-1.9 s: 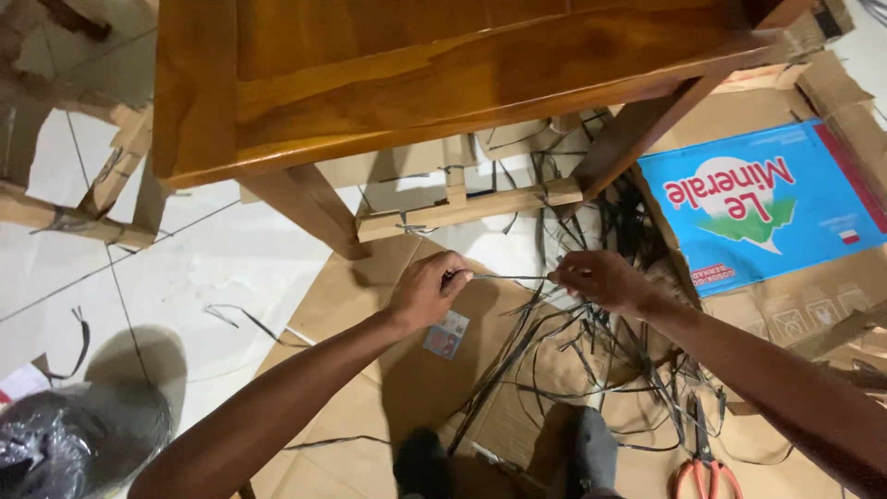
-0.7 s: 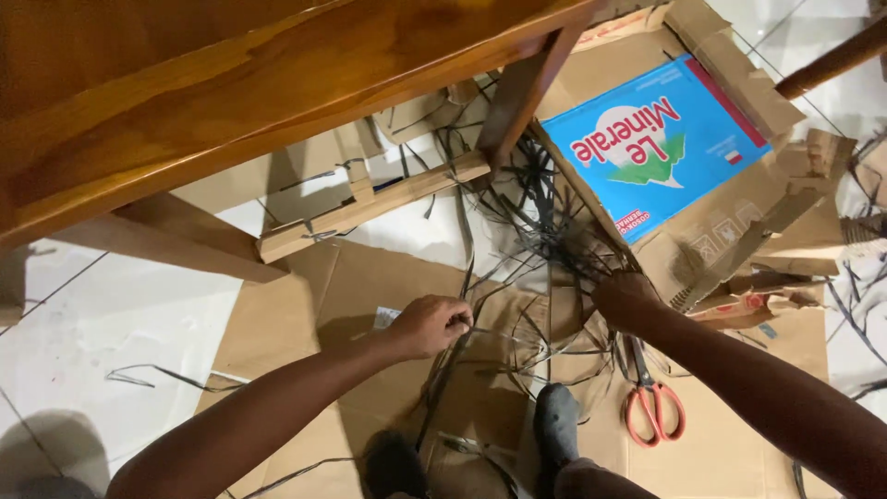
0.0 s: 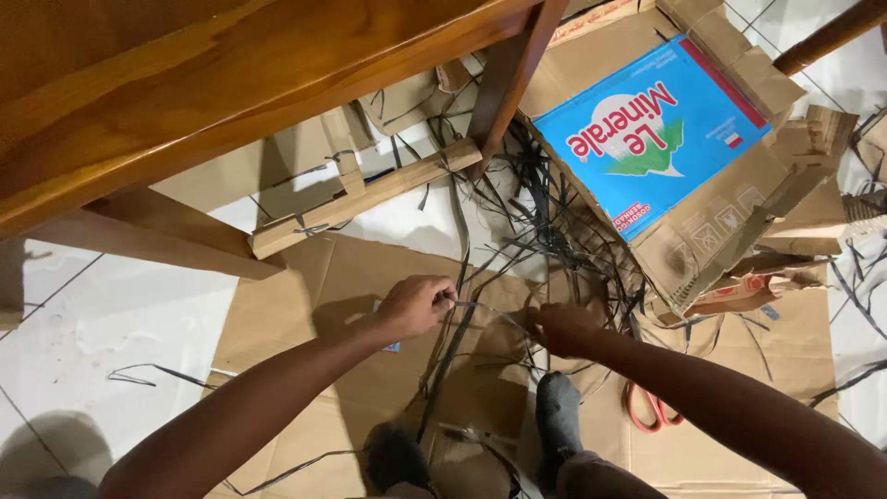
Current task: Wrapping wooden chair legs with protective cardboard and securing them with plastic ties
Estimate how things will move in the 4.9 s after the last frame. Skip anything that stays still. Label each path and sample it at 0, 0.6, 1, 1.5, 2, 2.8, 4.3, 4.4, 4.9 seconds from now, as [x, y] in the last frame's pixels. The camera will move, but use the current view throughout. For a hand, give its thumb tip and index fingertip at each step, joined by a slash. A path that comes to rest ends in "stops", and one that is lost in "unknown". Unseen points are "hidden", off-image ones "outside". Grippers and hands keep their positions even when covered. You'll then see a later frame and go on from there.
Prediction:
black plastic tie: [492, 310] [516, 260] [484, 268] [506, 255] [491, 244] [403, 248] [376, 211] [378, 211] [372, 184]
left hand: [448, 303]/[449, 302] [490, 310]/[493, 286] [467, 253]/[477, 274] [458, 305]/[465, 270] [410, 232]/[413, 202] [356, 181]/[334, 188] [365, 173]/[368, 170] [365, 174]/[367, 174] [367, 184]/[362, 185]
right hand: [536, 337]/[538, 331] [554, 217]/[544, 227] [497, 271]/[503, 280] [572, 216]/[582, 224] [490, 236]/[488, 236] [387, 212]/[386, 208] [385, 226]/[370, 233] [390, 235]/[375, 237] [381, 176]/[390, 186]

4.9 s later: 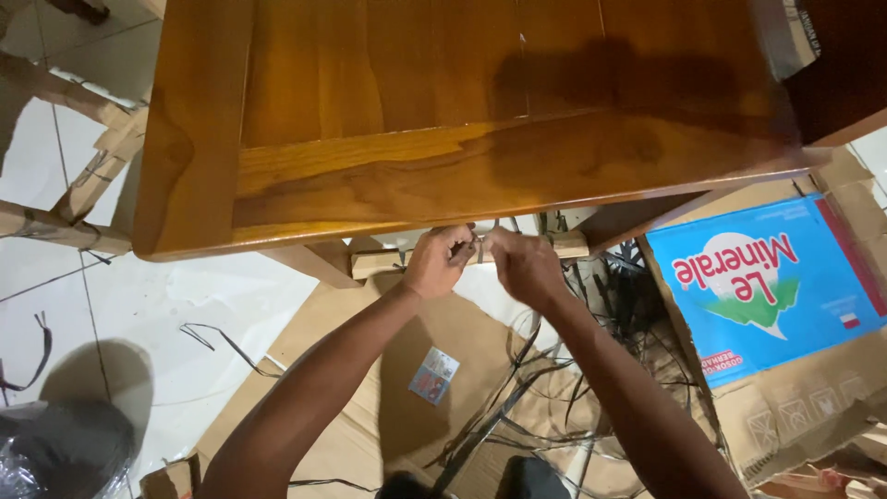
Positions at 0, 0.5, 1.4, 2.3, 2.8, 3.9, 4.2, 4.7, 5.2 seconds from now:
left hand: [473, 245]/[470, 244] [477, 248]/[479, 246] [478, 240]/[480, 238] [476, 234]/[480, 226] [481, 229]/[481, 225] [480, 242]/[478, 238] [481, 246]/[478, 241] [490, 259]/[493, 249] [488, 260]/[491, 251]
right hand: [492, 244]/[495, 255] [482, 220]/[478, 200] [482, 265]/[483, 259] [479, 275]/[483, 297] [483, 265]/[479, 284] [479, 292]/[478, 311] [484, 295]/[482, 312] [492, 279]/[486, 289] [486, 285]/[479, 282]

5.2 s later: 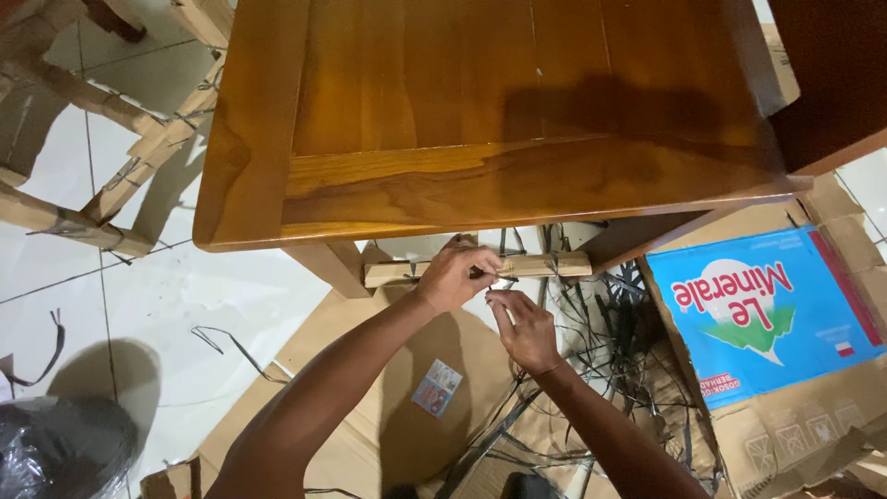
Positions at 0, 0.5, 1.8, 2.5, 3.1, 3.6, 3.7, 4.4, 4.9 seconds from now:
left hand: [496, 277]/[499, 269] [485, 279]/[496, 267] [482, 281]/[478, 278] [479, 267]/[474, 266] [483, 264]/[476, 263] [481, 262]/[477, 260] [481, 259]/[474, 259] [487, 269]/[477, 271] [490, 260]/[488, 262]
right hand: [494, 301]/[487, 298] [494, 281]/[508, 278] [488, 286]/[487, 289] [497, 299]/[490, 299] [497, 298]/[486, 298] [496, 300]/[490, 308] [495, 306]/[489, 309] [494, 303]/[486, 303] [496, 312]/[488, 306]

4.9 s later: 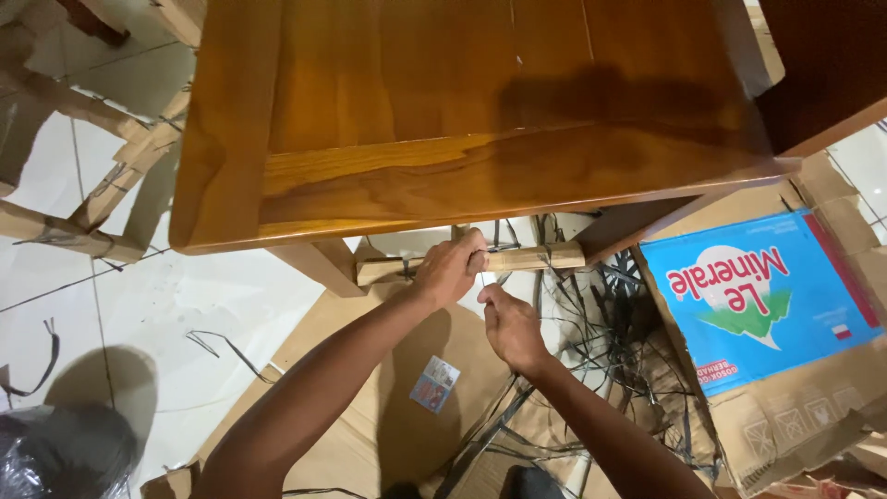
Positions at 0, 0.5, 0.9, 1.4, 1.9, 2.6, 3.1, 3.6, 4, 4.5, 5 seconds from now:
left hand: [483, 254]/[480, 256] [479, 252]/[481, 252] [479, 263]/[478, 246] [483, 264]/[490, 259] [476, 270]/[487, 246] [476, 273]/[484, 235] [476, 271]/[481, 233] [471, 272]/[478, 236] [468, 273]/[467, 270] stops
right hand: [491, 306]/[483, 300] [484, 290]/[486, 275] [484, 284]/[487, 271] [486, 278]/[483, 280] [487, 275]/[486, 274] [486, 268]/[492, 270] [482, 276]/[482, 270] stops

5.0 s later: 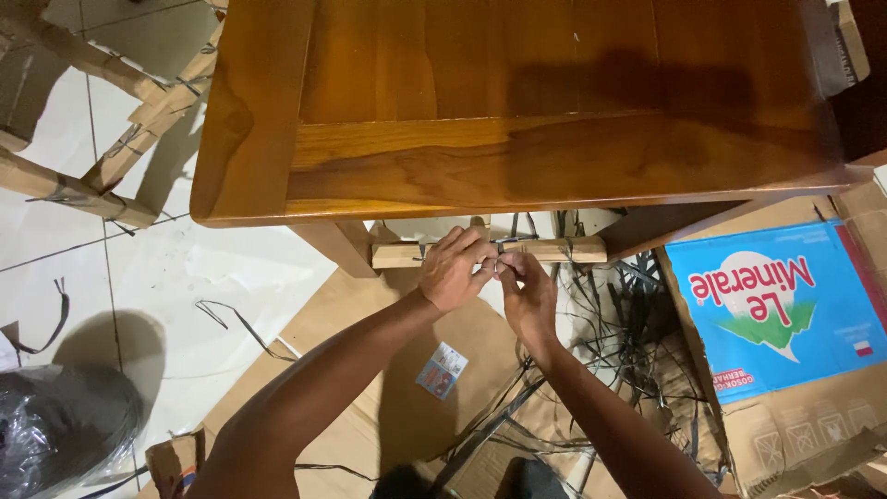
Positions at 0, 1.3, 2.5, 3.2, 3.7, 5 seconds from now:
left hand: [489, 260]/[490, 262] [484, 259]/[490, 255] [493, 256]/[490, 253] [495, 256]/[488, 251] [490, 258]/[488, 252] [422, 341]/[422, 331]
right hand: [506, 265]/[501, 259] [514, 276]/[523, 276] [494, 269]/[504, 296] [494, 275]/[506, 301] [493, 274]/[502, 297] [524, 353]/[534, 358]

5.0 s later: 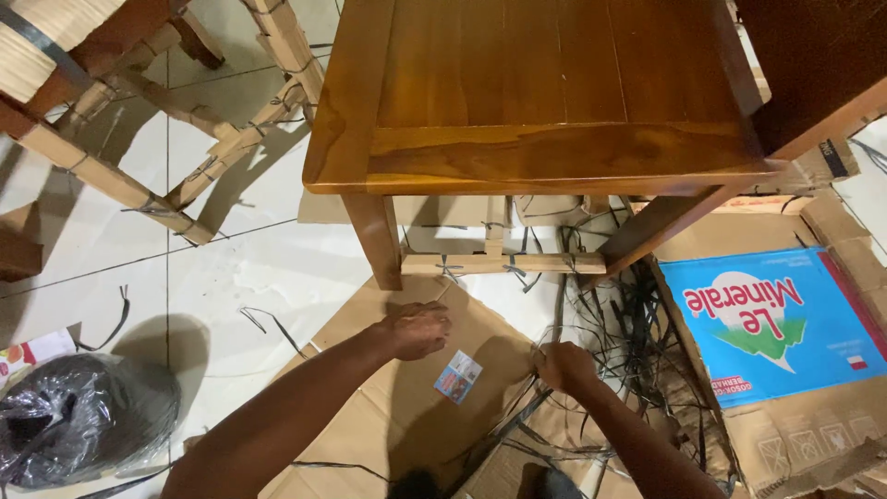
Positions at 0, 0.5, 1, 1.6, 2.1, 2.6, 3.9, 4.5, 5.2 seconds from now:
flattened cardboard box with blue Le Minerale label: [769, 330] [769, 330] [769, 330] [769, 330] [769, 330] [769, 330] [800, 486] outside outside
left hand: [443, 344]/[442, 337] [420, 335]/[419, 325] [399, 293]/[393, 303] [474, 329]/[471, 312] [538, 315]/[536, 310] [589, 353]/[595, 347] [714, 422]/[674, 417] outside [727, 450]/[728, 455]
right hand: [536, 356]/[545, 365] [540, 349]/[546, 356] [556, 304]/[560, 314] [562, 325]/[561, 334] [615, 337]/[621, 346] [701, 378]/[724, 376] outside outside outside

